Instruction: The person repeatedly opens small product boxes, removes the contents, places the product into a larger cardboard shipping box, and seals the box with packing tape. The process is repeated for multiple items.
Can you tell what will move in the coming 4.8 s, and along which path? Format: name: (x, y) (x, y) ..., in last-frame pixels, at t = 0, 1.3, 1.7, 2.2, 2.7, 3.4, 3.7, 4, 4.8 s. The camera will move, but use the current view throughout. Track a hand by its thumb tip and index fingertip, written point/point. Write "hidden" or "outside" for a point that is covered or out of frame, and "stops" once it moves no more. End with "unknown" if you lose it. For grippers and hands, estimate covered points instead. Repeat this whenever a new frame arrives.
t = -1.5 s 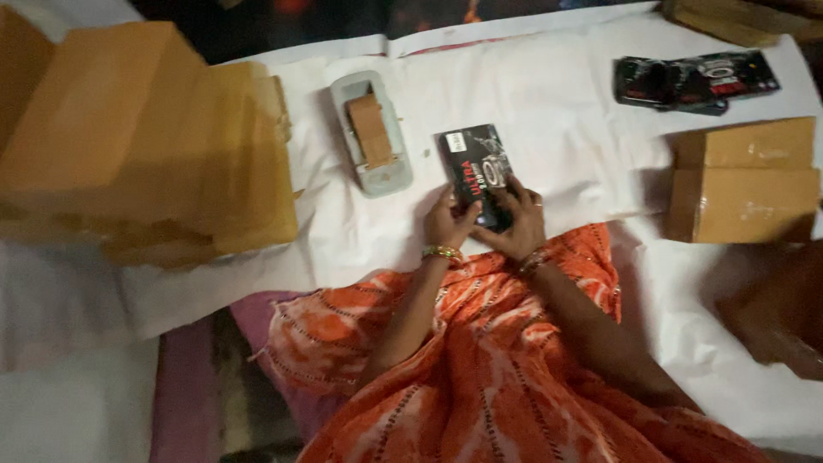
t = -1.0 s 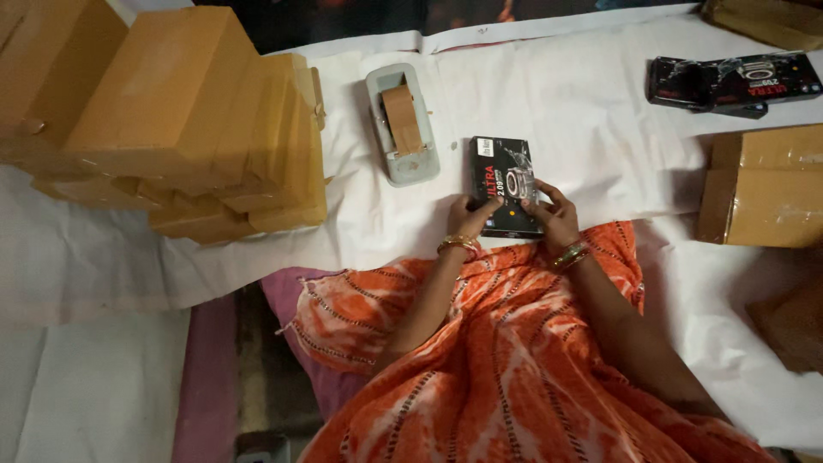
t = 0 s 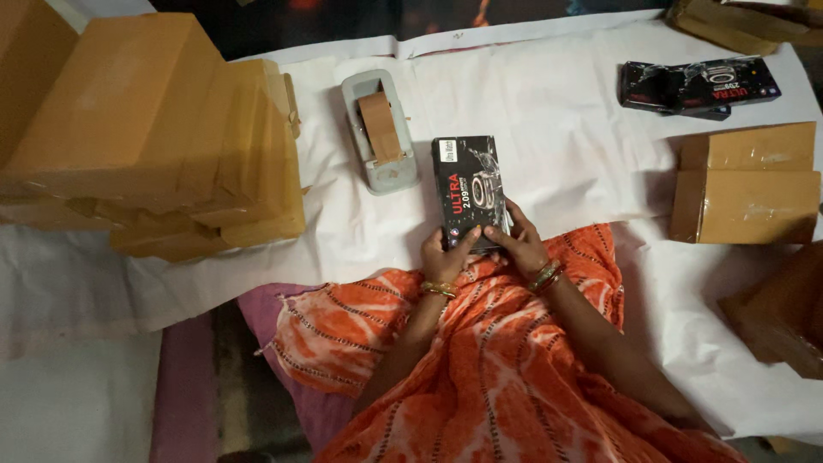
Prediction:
black ULTRA smartwatch box with white sticker: (468, 193) (295, 70) (291, 93) (295, 99) stops
black ULTRA smartwatch box: (724, 81) (724, 81) (724, 81) (724, 81) (734, 72) (524, 133) (503, 151) (498, 157) (495, 163)
left hand: (477, 232)/(466, 233) (295, 81)/(304, 88) (291, 97)/(296, 102) (491, 177)/(488, 183) (485, 190)/(484, 192) (489, 191)/(487, 185) (490, 192)/(485, 179) (493, 192)/(484, 176) (482, 178)/(481, 175)
right hand: (488, 229)/(497, 197) (536, 194)/(524, 189) (529, 198)/(521, 189) (635, 123)/(665, 108) (660, 64)/(696, 59) (513, 181)/(549, 131) (499, 202)/(522, 160) (506, 203)/(516, 164) (512, 201)/(513, 166)

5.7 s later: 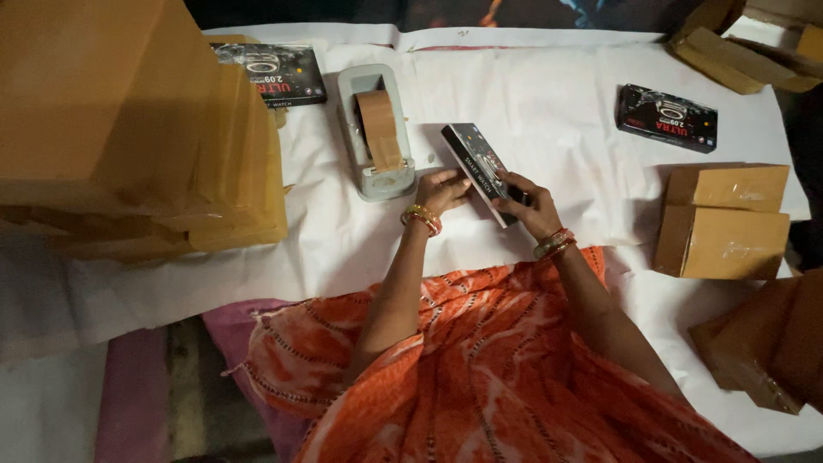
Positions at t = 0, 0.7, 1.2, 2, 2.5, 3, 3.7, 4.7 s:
black ULTRA smartwatch box: (484, 171) (506, 155) (546, 148) (549, 145) (552, 146) (496, 172) (487, 174) (488, 184)
white tray with watch and orange strap: hidden (474, 179) (479, 180) (482, 175) (480, 178) (456, 178) hidden hidden
left hand: (467, 183)/(464, 175) (463, 182)/(459, 178) (462, 184)/(460, 180) (460, 185)/(459, 172) (459, 184)/(457, 178) (459, 187)/(456, 182) (452, 176)/(454, 172) (462, 178)/(437, 158)
right hand: (494, 204)/(498, 173) (525, 187)/(527, 161) (536, 189)/(560, 156) (532, 197)/(559, 155) (541, 189)/(569, 154) (490, 219)/(507, 180) (480, 234)/(489, 187) (483, 240)/(486, 203)

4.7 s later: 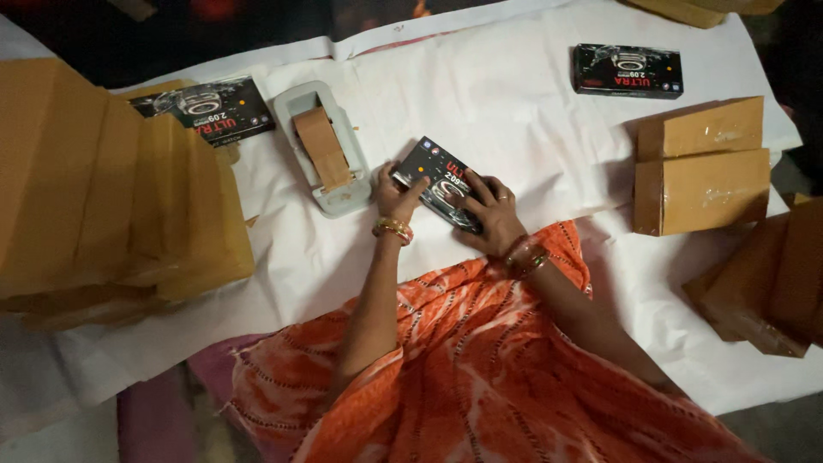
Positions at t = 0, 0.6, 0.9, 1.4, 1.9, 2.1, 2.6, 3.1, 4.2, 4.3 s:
black ULTRA smartwatch box: (441, 181) (453, 184) (455, 183) (453, 181) (457, 178) (455, 181) (472, 204) outside (506, 47) (502, 51)
small brown cardboard shipping box: (682, 10) (682, 10) (682, 10) outside outside (548, 5) (526, 78) (528, 80) (463, 172) (463, 174)
left hand: (425, 176)/(399, 160) (427, 175)/(394, 156) (429, 177)/(401, 158) (424, 177)/(399, 158) (428, 173)/(402, 156) (426, 173)/(401, 157) (430, 179)/(416, 160) (488, 92)/(448, 80) (497, 210)/(482, 201) (505, 218)/(484, 208)
right hand: (452, 236)/(448, 199) (601, 87)/(621, 56) (677, 20)/outside (685, 10)/outside (598, 24)/(619, 29) (558, 53)/(543, 52) (515, 136)/(510, 127) (620, 18)/outside (524, 67)/(532, 43) (516, 79)/(511, 53)

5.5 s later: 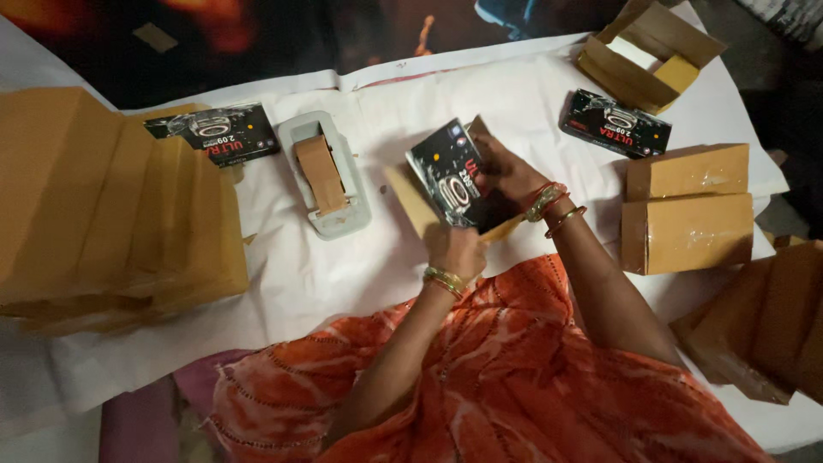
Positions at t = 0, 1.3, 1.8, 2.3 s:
black ULTRA smartwatch box: (455, 177) (448, 189) (465, 204) (454, 208)
left hand: (483, 246)/(472, 250) (409, 169)/(403, 165) (469, 209)/(425, 206) (442, 201)/(424, 165)
right hand: (481, 184)/(473, 140) (459, 220)/(472, 210) (520, 191)/(514, 163) (488, 221)/(489, 192)

